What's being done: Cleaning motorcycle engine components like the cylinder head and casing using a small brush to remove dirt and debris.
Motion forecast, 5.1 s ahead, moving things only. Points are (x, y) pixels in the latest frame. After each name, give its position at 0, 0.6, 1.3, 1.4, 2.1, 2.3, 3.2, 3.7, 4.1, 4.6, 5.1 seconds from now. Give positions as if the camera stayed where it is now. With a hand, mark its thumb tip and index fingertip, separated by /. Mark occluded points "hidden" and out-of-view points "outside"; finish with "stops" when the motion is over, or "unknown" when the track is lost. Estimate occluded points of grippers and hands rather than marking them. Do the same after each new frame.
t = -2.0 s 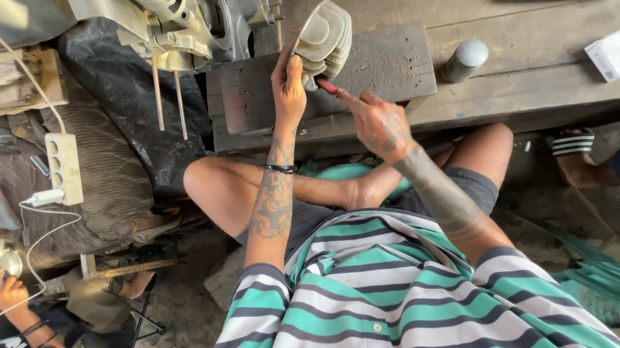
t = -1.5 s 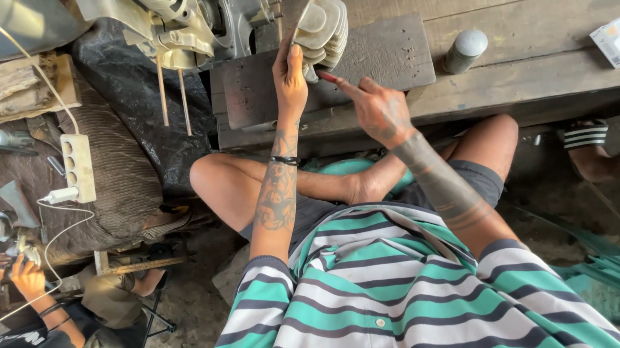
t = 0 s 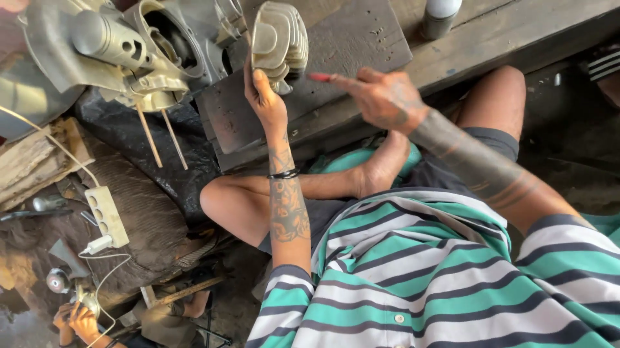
finned metal cylinder head: (278, 44) (277, 49) (279, 47) (277, 45) (277, 46) (277, 50) (278, 52) (281, 61) (274, 75) (279, 63) (282, 66)
small red-handled brush: (328, 78) (345, 69) (302, 83) (296, 82) (295, 78) (308, 78) (295, 77) (302, 80) (328, 58) (361, 28) (359, 24)
left hand: (254, 72)/(251, 50) (255, 74)/(249, 47) (259, 75)/(251, 50) (255, 74)/(248, 46) (252, 69)/(248, 43) (255, 71)/(250, 44) (257, 71)/(251, 44) (256, 76)/(251, 50) (250, 90)/(237, 71) (249, 90)/(249, 60) (246, 87)/(252, 63)
right hand: (357, 91)/(333, 74) (372, 80)/(347, 67) (330, 94)/(308, 80) (317, 93)/(300, 78) (315, 87)/(299, 77) (333, 84)/(312, 78) (317, 90)/(297, 80) (327, 83)/(305, 74) unknown

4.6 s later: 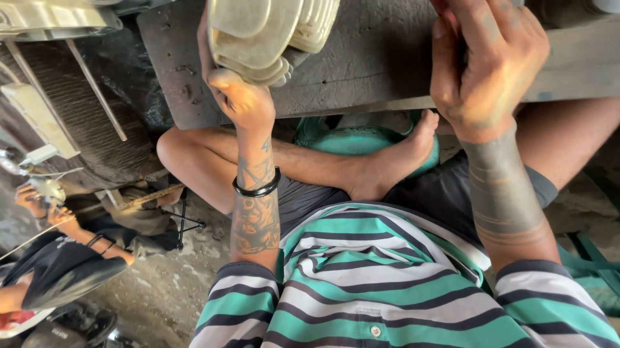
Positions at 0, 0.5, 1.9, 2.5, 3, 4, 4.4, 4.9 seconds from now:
finned metal cylinder head: (268, 27) (275, 27) (279, 38) (272, 31) (271, 25) (269, 14) stops
small red-handled brush: (441, 6) outside (309, 70) (306, 68) (320, 80) (319, 72) (324, 74) (311, 72)
left hand: (206, 80)/(212, 7) (202, 70)/(220, 4) (222, 53)/outside (208, 57)/outside (208, 58)/outside stops
right hand: (446, 17)/(439, 2) (454, 15)/outside (342, 105)/(321, 68) (341, 107)/(322, 70) (349, 109)/(330, 78) (362, 104)/(330, 76) (361, 104)/(335, 74) (340, 105)/(323, 68)

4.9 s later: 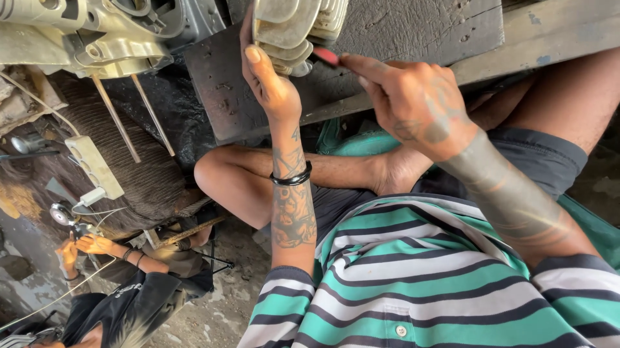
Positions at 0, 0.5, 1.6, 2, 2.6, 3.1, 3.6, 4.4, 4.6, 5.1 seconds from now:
finned metal cylinder head: (295, 23) (291, 24) (290, 17) (286, 16) (283, 7) (288, 7) (292, 2) outside outside (300, 3)
small red-handled brush: (333, 59) (323, 56) (343, 68) (339, 72) (349, 68) (341, 64) (369, 46) (363, 45) (380, 41) (372, 41)
left hand: (249, 57)/(252, 9) (245, 57)/(248, 10) (261, 69)/(246, 22) (259, 67)/(245, 23) (255, 65)/(241, 26) (254, 67)/(243, 26) (260, 61)/(250, 19) (256, 59)/(253, 16) (259, 59)/(259, 14) (259, 63)/(262, 13)
right hand: (361, 81)/(342, 55) (357, 76)/(335, 51) (371, 105)/(356, 65) (363, 112)/(353, 73) (375, 111)/(361, 71) (375, 99)/(356, 64) (398, 72)/(384, 63) (391, 62)/(378, 45) (405, 58)/(392, 35) (397, 56)/(385, 32)

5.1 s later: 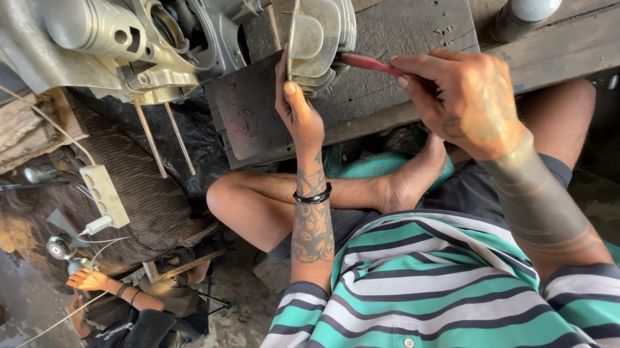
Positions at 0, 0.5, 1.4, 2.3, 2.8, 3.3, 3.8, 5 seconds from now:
small red-handled brush: (382, 67) (376, 66) (400, 64) (407, 62) (359, 71) (400, 65) (417, 55) (367, 60)
left hand: (286, 86)/(288, 49) (286, 84)/(288, 48) (300, 84)/(299, 46) (291, 83)/(295, 45) (284, 82)/(288, 48) (286, 83)/(290, 47) stops
right hand: (403, 77)/(392, 60) (397, 75)/(385, 56) (417, 71)/(406, 55) (425, 71)/(416, 57) (375, 79)/(365, 64) (415, 72)/(408, 59) (431, 60)/(423, 46) (382, 65)/(371, 51)

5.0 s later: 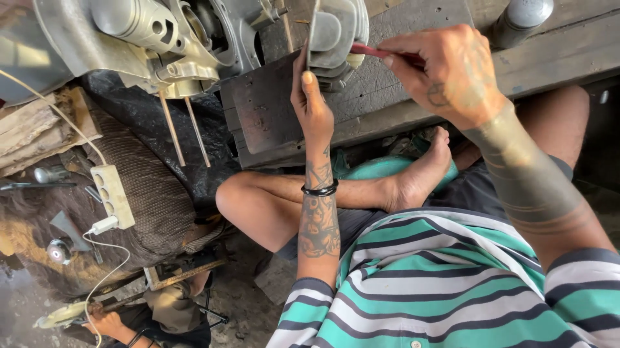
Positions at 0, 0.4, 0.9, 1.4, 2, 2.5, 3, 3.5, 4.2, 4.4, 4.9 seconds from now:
finned metal cylinder head: (338, 36) (335, 37) (339, 36) (338, 38) (335, 42) (340, 37) (336, 37) (339, 41) (357, 41) (357, 34) (336, 37)
small red-handled brush: (378, 53) (455, 35) (382, 52) (394, 54) (430, 55) (399, 56) (376, 62) (436, 63) (437, 63) (393, 64) (413, 76)
left hand: (305, 76)/(308, 43) (303, 74)/(307, 43) (305, 76)/(308, 42) (304, 76)/(307, 45) (302, 78)/(306, 47) (309, 75)/(310, 42) (301, 75)/(303, 48) (307, 78)/(309, 46) (327, 76)/(328, 44) (326, 75)/(327, 42) (304, 76)/(308, 46)
right hand: (392, 57)/(382, 46) (466, 44)/(462, 30) (397, 56)/(387, 43) (410, 59)/(402, 47) (442, 60)/(435, 49) (418, 60)/(408, 48) (391, 67)/(381, 55) (449, 69)/(441, 59) (448, 68)/(442, 57) (410, 69)/(400, 58) (425, 83)/(417, 74)

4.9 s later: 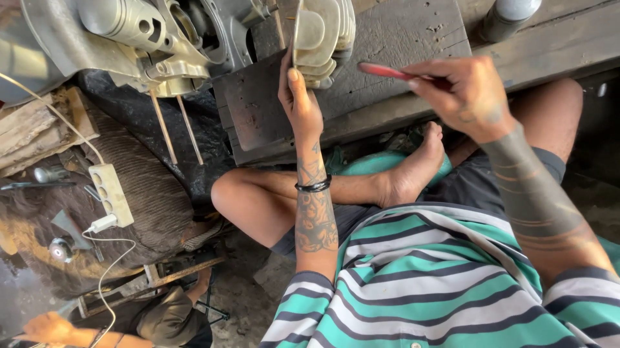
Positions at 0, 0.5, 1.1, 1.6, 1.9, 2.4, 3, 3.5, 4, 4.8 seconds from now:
small red-handled brush: (400, 74) (438, 43) (330, 64) (340, 62) (348, 57) (350, 57) (349, 64) (347, 61) (345, 66) (361, 48)
left hand: (292, 75)/(296, 46) (297, 77)/(299, 44) (315, 79)/(300, 46) (330, 79)/(304, 47) (333, 79)/(305, 47) (337, 82)/(307, 48) stops
right hand: (411, 81)/(404, 72) (445, 56)/(438, 45) (367, 89)/(340, 58) (374, 86)/(351, 58) (378, 81)/(354, 54) (378, 80)/(358, 53) (382, 85)/(361, 59) (381, 85)/(358, 60) (378, 86)/(359, 61) (387, 72)/(373, 44)

